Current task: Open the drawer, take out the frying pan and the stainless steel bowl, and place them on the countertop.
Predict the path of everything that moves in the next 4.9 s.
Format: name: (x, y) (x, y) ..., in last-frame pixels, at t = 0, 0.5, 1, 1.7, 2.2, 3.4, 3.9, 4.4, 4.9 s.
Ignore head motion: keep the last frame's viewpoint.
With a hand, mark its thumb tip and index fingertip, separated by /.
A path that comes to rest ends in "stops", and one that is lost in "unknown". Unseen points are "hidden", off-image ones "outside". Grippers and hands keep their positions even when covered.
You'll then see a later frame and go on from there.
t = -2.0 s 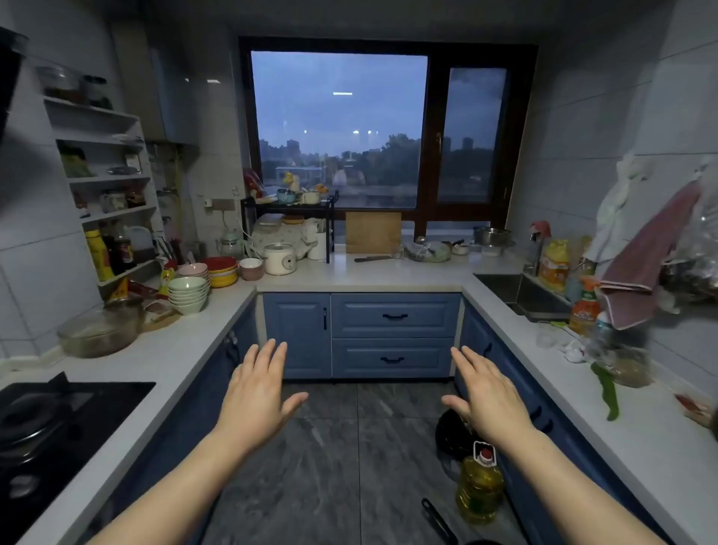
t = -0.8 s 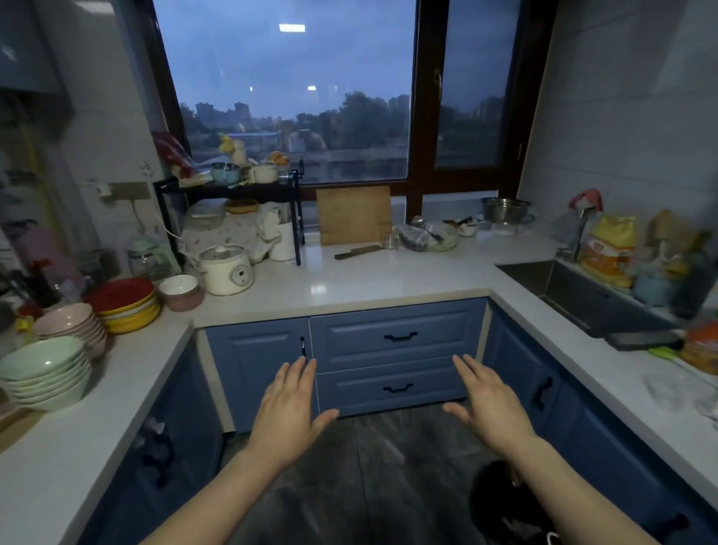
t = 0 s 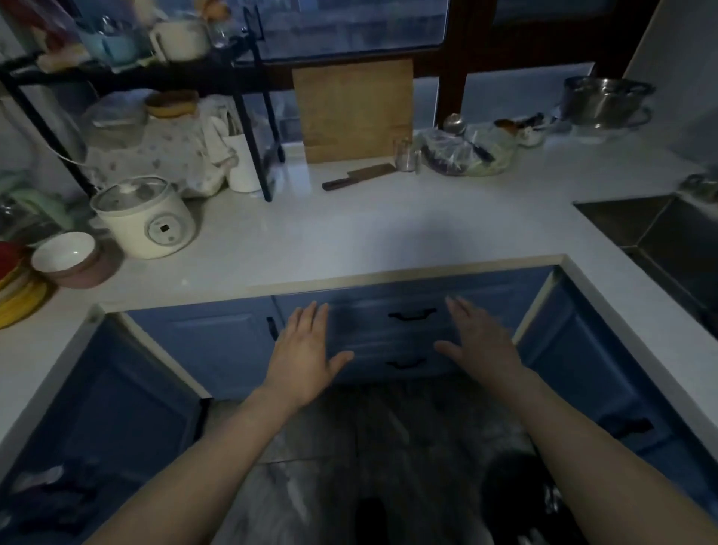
blue upper drawer with black handle: (412, 314) (412, 314) (413, 310) (423, 336) (502, 380) stops
left hand: (353, 348)/(322, 299) (363, 321)/(342, 293) (373, 322)/(342, 309) (381, 332)/(352, 312) (379, 394)/(348, 376) (449, 334)/(417, 331) (426, 388)/(403, 365) (432, 387)/(413, 347) (432, 374)/(421, 321)
right hand: (434, 338)/(452, 291) (414, 321)/(424, 296) (403, 332)/(407, 308) (416, 377)/(417, 341) (488, 368)/(497, 347) (522, 362)/(527, 335) (528, 370)/(532, 339) (531, 376)/(527, 324) (504, 325)/(501, 316)

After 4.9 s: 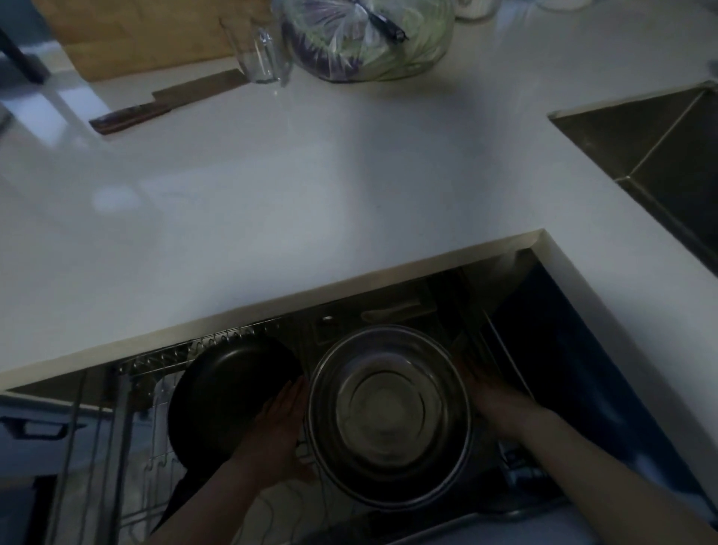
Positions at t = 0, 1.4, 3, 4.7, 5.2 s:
stainless steel bowl with two black handles: (388, 415) (272, 508) (428, 143) (424, 151) (424, 151)
black frying pan: (236, 402) (236, 402) (236, 402) (235, 408) (257, 417)
left hand: (319, 474)/(297, 375) outside/(189, 409) (331, 190)/(318, 90) (218, 478)/(180, 404) (236, 484)/(213, 384)
right hand: (436, 378)/(433, 344) (428, 537)/(380, 369) (550, 165)/(524, 66) unknown

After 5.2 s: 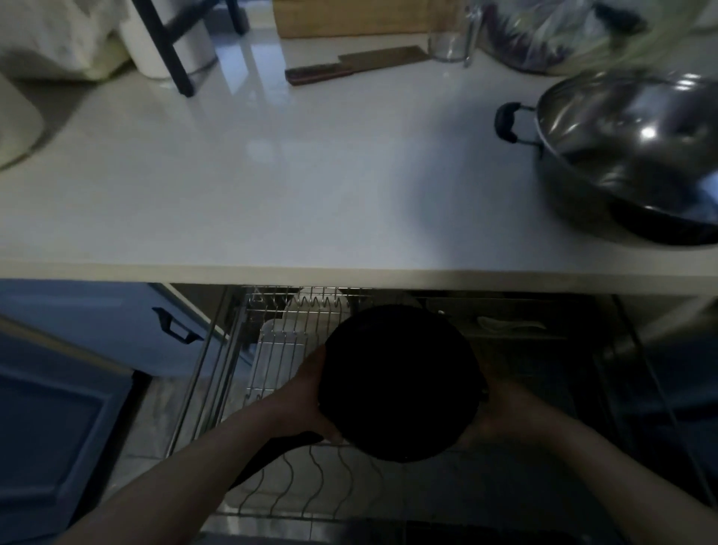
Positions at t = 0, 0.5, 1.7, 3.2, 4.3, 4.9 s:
blue upper drawer with black handle: (409, 500) (409, 500) (409, 500) (409, 500) (418, 505) (414, 374)
black frying pan: (402, 382) (451, 456) (333, 182) (331, 173) stops
left hand: (346, 440)/(337, 338) (338, 516)/(351, 342) (261, 210)/(261, 113) outside (228, 490)/(165, 451) (295, 349)/(224, 334)
right hand: (460, 458)/(455, 347) outside/(565, 408) (384, 203)/(391, 113) outside (515, 510)/(641, 499) (520, 374)/(599, 346)

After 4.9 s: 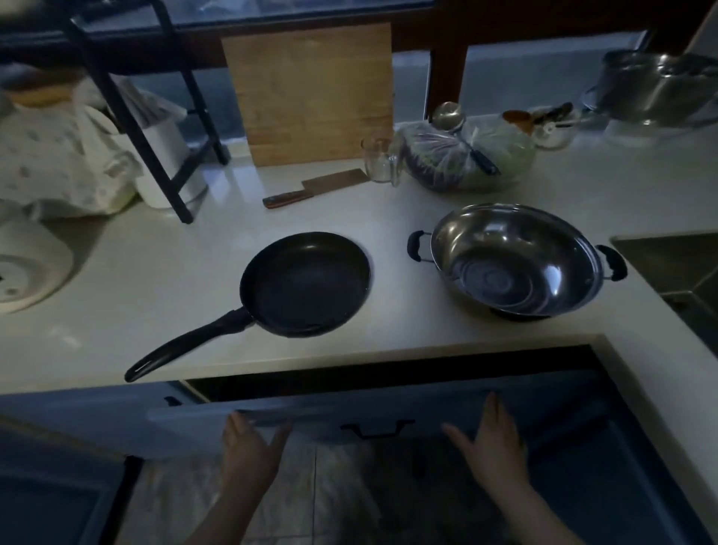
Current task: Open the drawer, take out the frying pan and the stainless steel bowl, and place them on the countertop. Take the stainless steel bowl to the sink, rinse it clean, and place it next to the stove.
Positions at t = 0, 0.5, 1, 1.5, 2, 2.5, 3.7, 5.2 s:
blue upper drawer with black handle: (377, 427) (376, 392) (378, 391) (378, 391) hidden hidden hidden hidden
stainless steel bowl with two black handles: (515, 261) (515, 261) (515, 261) (515, 261) (510, 261) (518, 254) outside outside
left hand: (286, 420)/(230, 415) (309, 403)/(261, 384) (390, 402)/(344, 350) (471, 298)/(434, 227) (455, 267)/(438, 207) (459, 264)/(456, 204) (694, 311)/outside outside
right hand: (444, 418)/(496, 391) (437, 387)/(475, 350) (474, 404)/(502, 362) (610, 322)/(641, 256) (587, 299)/(578, 225) (596, 285)/(602, 208) outside outside

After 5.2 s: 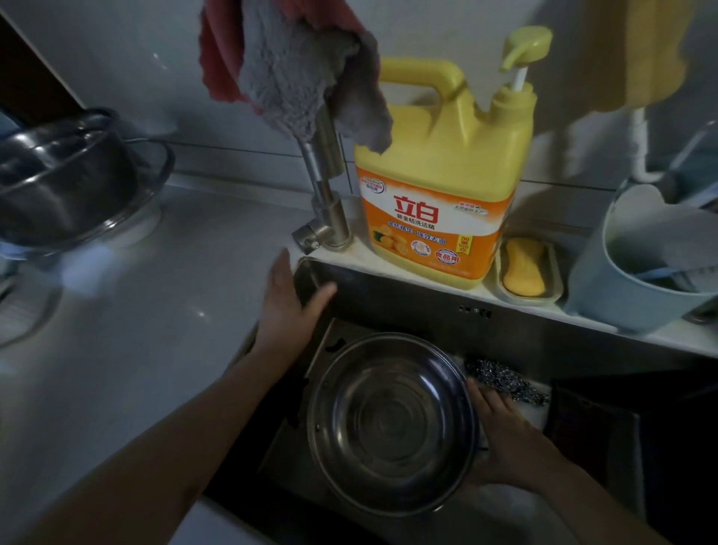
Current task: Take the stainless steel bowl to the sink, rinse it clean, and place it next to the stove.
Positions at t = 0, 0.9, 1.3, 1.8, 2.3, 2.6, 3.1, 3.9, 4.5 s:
stainless steel bowl with two black handles: (393, 423) (392, 422) (393, 422) (394, 422) (392, 420) (392, 427) (392, 427) (363, 372) (437, 349)
left hand: (334, 284)/(289, 245) (312, 236)/(314, 243) (308, 237)/(314, 239) (332, 292)/(315, 275) (328, 456)/(329, 365) (317, 463)/(333, 364) (289, 452)/(317, 323) (234, 403)/(279, 241) (330, 409)/(270, 321)
right hand: (458, 479)/(469, 368) (454, 484)/(469, 373) (454, 485)/(469, 372) (454, 484)/(469, 373) (456, 485)/(465, 371) (462, 494)/(465, 372) (492, 526)/(502, 365) (466, 514)/(515, 315) (596, 427)/(697, 308)

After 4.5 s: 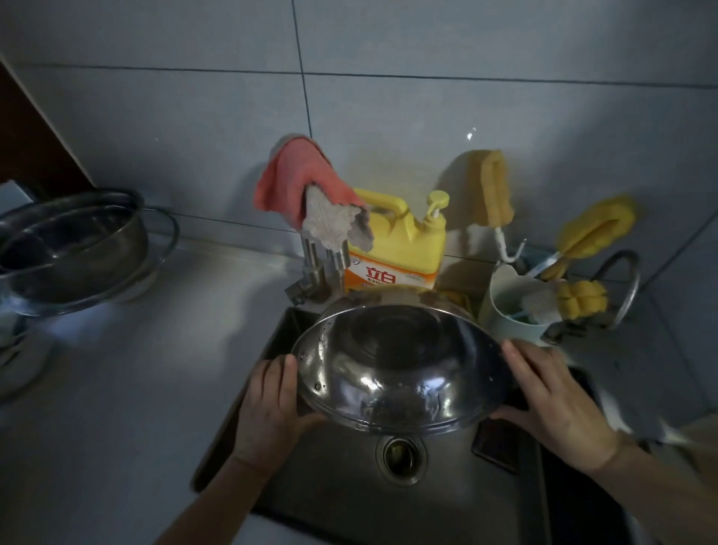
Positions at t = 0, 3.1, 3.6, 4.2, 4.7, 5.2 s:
stainless steel bowl with two black handles: (402, 360) (337, 360) (386, 381) (350, 356) (412, 350) (448, 288)
left hand: (332, 412)/(290, 353) (245, 401)/(259, 283) (289, 429)/(328, 312) (266, 402)/(264, 293) (324, 394)/(288, 329) (322, 333)/(253, 271)
right hand: (487, 401)/(508, 329) (408, 432)/(423, 307) (483, 415)/(448, 307) (424, 429)/(440, 316) (507, 400)/(533, 332) (574, 358)/(700, 315)

